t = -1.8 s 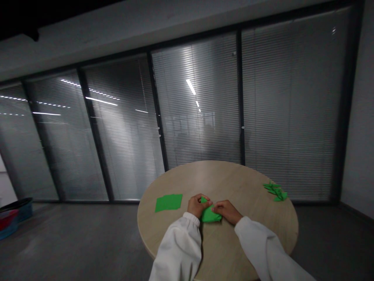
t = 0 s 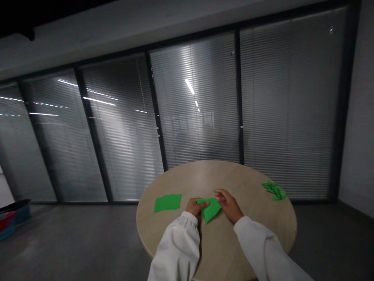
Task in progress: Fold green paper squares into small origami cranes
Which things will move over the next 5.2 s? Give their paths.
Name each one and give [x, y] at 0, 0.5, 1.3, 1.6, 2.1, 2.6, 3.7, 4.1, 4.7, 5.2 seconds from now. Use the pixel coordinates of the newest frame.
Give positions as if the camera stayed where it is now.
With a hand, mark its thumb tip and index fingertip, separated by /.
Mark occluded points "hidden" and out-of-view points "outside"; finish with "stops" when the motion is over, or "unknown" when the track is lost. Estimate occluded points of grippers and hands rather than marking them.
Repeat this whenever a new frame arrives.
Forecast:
partly folded green origami paper: [211, 208] [205, 197] [216, 196] [215, 195] [214, 195] [215, 196] [219, 194] [219, 193] [217, 195] [214, 192]
right hand: [219, 199]/[214, 195] [210, 211]/[206, 208] [217, 197]/[218, 198] [217, 197]/[217, 193] [217, 197]/[218, 190] [217, 198]/[220, 184] unknown

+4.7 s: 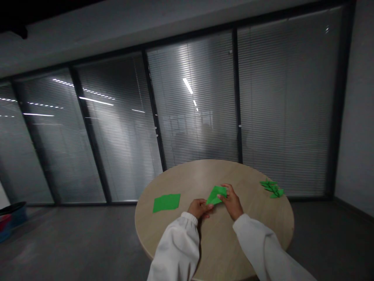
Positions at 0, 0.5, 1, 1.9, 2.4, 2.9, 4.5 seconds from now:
partly folded green origami paper: [216, 194] [212, 192] [211, 190] [208, 193] [211, 192] [209, 195] [208, 194]
left hand: [213, 205]/[212, 208] [214, 203]/[212, 206] [213, 201]/[212, 205] [214, 202]/[213, 205] [214, 202]/[212, 200] [209, 197]/[207, 199] [206, 192]/[206, 196]
right hand: [219, 196]/[221, 186] [213, 200]/[219, 185] [220, 192]/[225, 184] [215, 195]/[218, 187] [213, 198]/[215, 193] [217, 194]/[216, 192] unknown

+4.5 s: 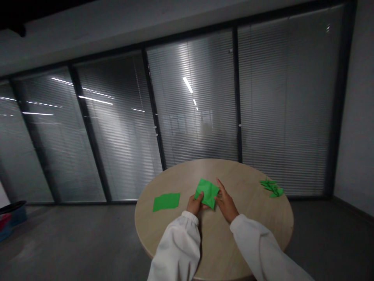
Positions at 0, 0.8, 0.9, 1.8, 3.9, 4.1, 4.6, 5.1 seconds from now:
left hand: [205, 191]/[205, 195] [206, 193]/[209, 192] [207, 193]/[210, 193] [207, 196]/[202, 192] [195, 188]/[196, 195] [196, 187]/[199, 194] [206, 192]/[205, 200] [211, 196]/[209, 203]

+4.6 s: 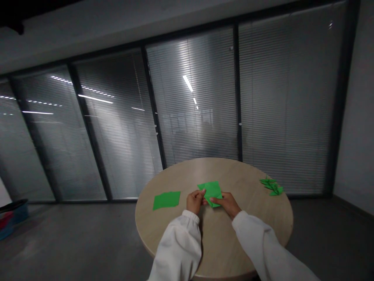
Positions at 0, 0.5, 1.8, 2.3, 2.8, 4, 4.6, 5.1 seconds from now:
partly folded green origami paper: [212, 193] [213, 190] [208, 195] [207, 198] [206, 200] [206, 202] stops
left hand: [207, 191]/[205, 198] [212, 194]/[210, 201] [205, 191]/[207, 195] [204, 189]/[207, 196] [203, 187]/[205, 193] [201, 188]/[200, 193] [202, 189]/[202, 190] [202, 187]/[203, 193]
right hand: [211, 199]/[210, 198] [212, 196]/[212, 196] [212, 194]/[212, 193] [214, 194]/[209, 189] [214, 199]/[205, 194] [209, 199]/[212, 204] stops

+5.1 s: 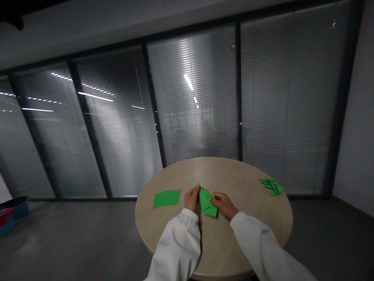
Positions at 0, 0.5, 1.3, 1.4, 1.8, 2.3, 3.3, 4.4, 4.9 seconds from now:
partly folded green origami paper: [207, 203] [210, 208] [209, 210] [209, 211] [208, 212] [209, 208] [201, 201] [207, 207] [204, 205]
left hand: [202, 187]/[203, 192] [210, 193]/[207, 194] [205, 189]/[204, 194] [204, 189]/[204, 194] [204, 189]/[203, 195] [210, 194]/[207, 196] [198, 188]/[196, 192] [205, 190]/[204, 196] [195, 186]/[198, 192]
right hand: [210, 200]/[214, 203] [207, 203]/[208, 207] [206, 207]/[207, 210] [206, 209]/[208, 211] [205, 210]/[208, 213] [207, 203]/[209, 208] [210, 200]/[211, 208] [209, 199]/[210, 203] [209, 199]/[212, 205]

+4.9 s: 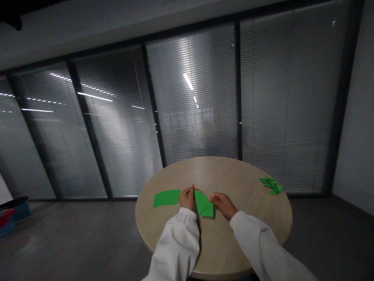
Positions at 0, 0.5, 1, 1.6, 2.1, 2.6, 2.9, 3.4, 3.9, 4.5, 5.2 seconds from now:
partly folded green origami paper: [204, 205] [209, 191] [206, 194] [210, 203] [209, 196] [215, 198] [215, 204] [212, 197] [214, 206] [207, 199] [204, 200]
left hand: [195, 185]/[198, 191] [213, 202]/[201, 178] [203, 190]/[204, 187] [206, 196]/[207, 190] [204, 192]/[203, 191] [212, 202]/[204, 186] [210, 200]/[208, 189] [205, 190]/[204, 192] [212, 198]/[211, 201] [204, 189]/[206, 194] [204, 190]/[203, 194]
right hand: [209, 198]/[212, 204] [218, 190]/[216, 196] [214, 193]/[214, 194] [212, 195]/[216, 187] [217, 198]/[217, 189] [220, 188]/[222, 183] [215, 191]/[217, 185] [218, 188]/[217, 188] [214, 192]/[213, 191] [215, 194]/[211, 193] [210, 201]/[205, 199]

